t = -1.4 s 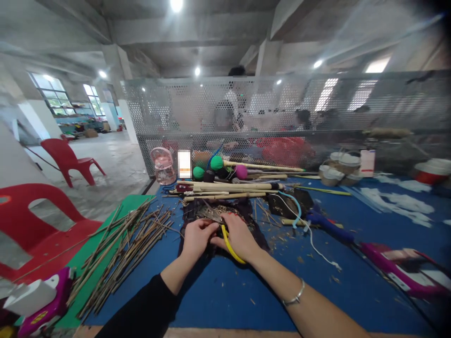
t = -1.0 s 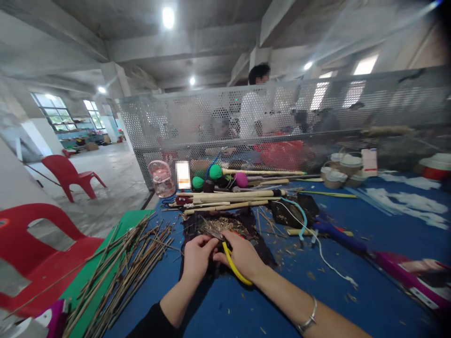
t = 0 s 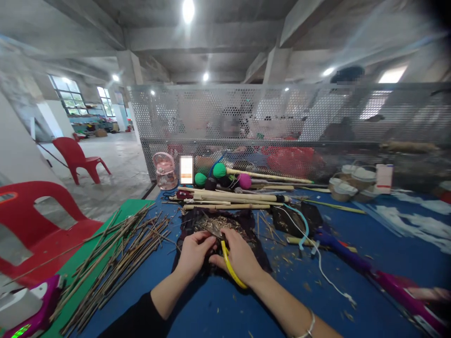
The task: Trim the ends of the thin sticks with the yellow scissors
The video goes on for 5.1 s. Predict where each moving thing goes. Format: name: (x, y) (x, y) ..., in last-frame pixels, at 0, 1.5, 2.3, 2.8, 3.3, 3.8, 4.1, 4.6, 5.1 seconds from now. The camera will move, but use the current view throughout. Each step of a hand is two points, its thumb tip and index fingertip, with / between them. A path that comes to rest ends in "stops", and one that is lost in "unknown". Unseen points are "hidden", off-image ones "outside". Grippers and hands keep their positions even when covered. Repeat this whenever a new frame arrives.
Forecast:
right hand: (212, 257)/(219, 232) (213, 252)/(219, 236) (215, 248)/(219, 238) (212, 252)/(220, 236) (215, 248)/(220, 239) (213, 254)/(219, 239) (213, 252)/(219, 240) (213, 251)/(219, 240) (211, 255)/(219, 236)

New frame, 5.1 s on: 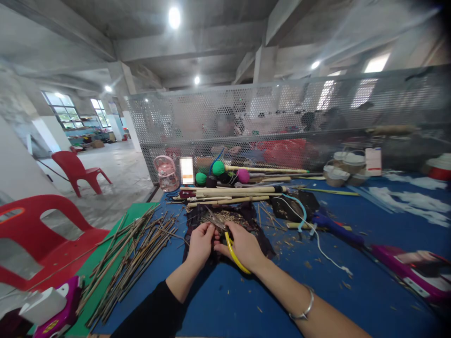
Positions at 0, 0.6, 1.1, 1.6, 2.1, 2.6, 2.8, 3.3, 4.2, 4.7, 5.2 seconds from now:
yellow and red scissors: (228, 238) (228, 240) (230, 239) (234, 234) (235, 236) (232, 237) (232, 236) (232, 237) (241, 224) (240, 225) (238, 233)
thin brown stick: hidden hidden hidden hidden hidden hidden hidden (123, 230) (192, 211) (183, 207) (187, 208)
left hand: (216, 224)/(216, 229) (216, 225)/(217, 230) (214, 226)/(217, 231) (185, 226)/(186, 222) (124, 248)/(125, 250) (144, 238)/(144, 239) (123, 231)/(122, 228) (124, 239)/(123, 241) (204, 213)/(201, 211) (184, 205)/(188, 211) (188, 202)/(189, 213)
right hand: (217, 245)/(223, 227) (217, 245)/(221, 231) (221, 243)/(226, 233) (226, 237)/(230, 228) (226, 238)/(229, 229) (226, 240)/(228, 229) (225, 240)/(228, 230) (224, 241)/(228, 230) (231, 232)/(231, 225) (231, 239)/(231, 228) (231, 249)/(229, 235)

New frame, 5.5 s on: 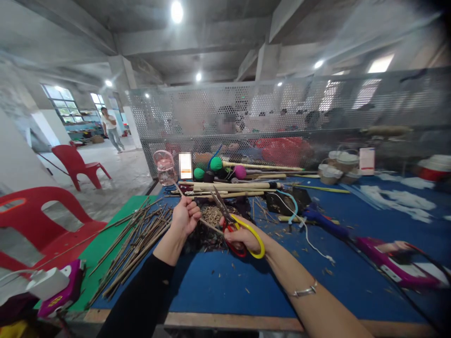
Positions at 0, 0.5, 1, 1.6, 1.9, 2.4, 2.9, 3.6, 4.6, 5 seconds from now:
yellow and red scissors: (231, 221) (253, 209) (248, 208) (249, 210) (243, 211) (245, 212) (246, 212) (241, 211) (227, 225) (228, 223)
thin brown stick: (185, 198) (198, 206) (206, 210) (223, 220) (227, 221) (228, 226) (231, 230) (226, 233) (207, 217) (208, 218)
thin brown stick: (212, 228) (228, 219) (229, 225) (236, 214) (232, 218) (233, 223) (233, 228) (228, 233) (214, 224) (216, 228)
left hand: (186, 194)/(188, 203) (199, 201)/(202, 209) (211, 210)/(211, 221) (228, 224)/(221, 208) (231, 230)/(233, 221) (230, 235)/(233, 220) (157, 228)/(164, 214) (235, 237)/(236, 231) (218, 220)/(215, 211) (220, 221)/(217, 213)
right hand: (225, 237)/(224, 224) (239, 215)/(241, 207) (237, 217)/(237, 204) (236, 210)/(238, 204) (229, 215)/(233, 208) (229, 215)/(235, 208) (231, 215)/(234, 208) (227, 220)/(230, 209) (215, 235)/(220, 214) (217, 232)/(221, 211)

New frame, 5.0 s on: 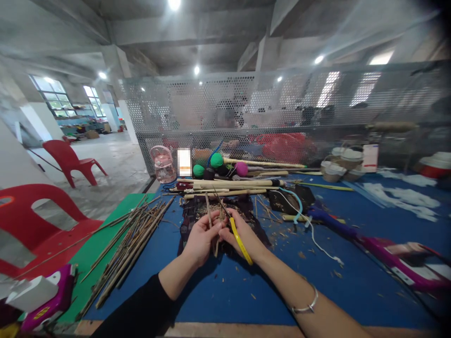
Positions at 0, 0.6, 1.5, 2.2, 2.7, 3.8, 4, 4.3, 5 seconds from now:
right hand: (219, 235)/(224, 211) (220, 230)/(224, 224) (219, 234)/(223, 213) (220, 229)/(223, 223) (219, 230)/(223, 220) (215, 233)/(219, 218) (216, 229)/(219, 220) (219, 227)/(220, 221) (213, 235)/(221, 211)

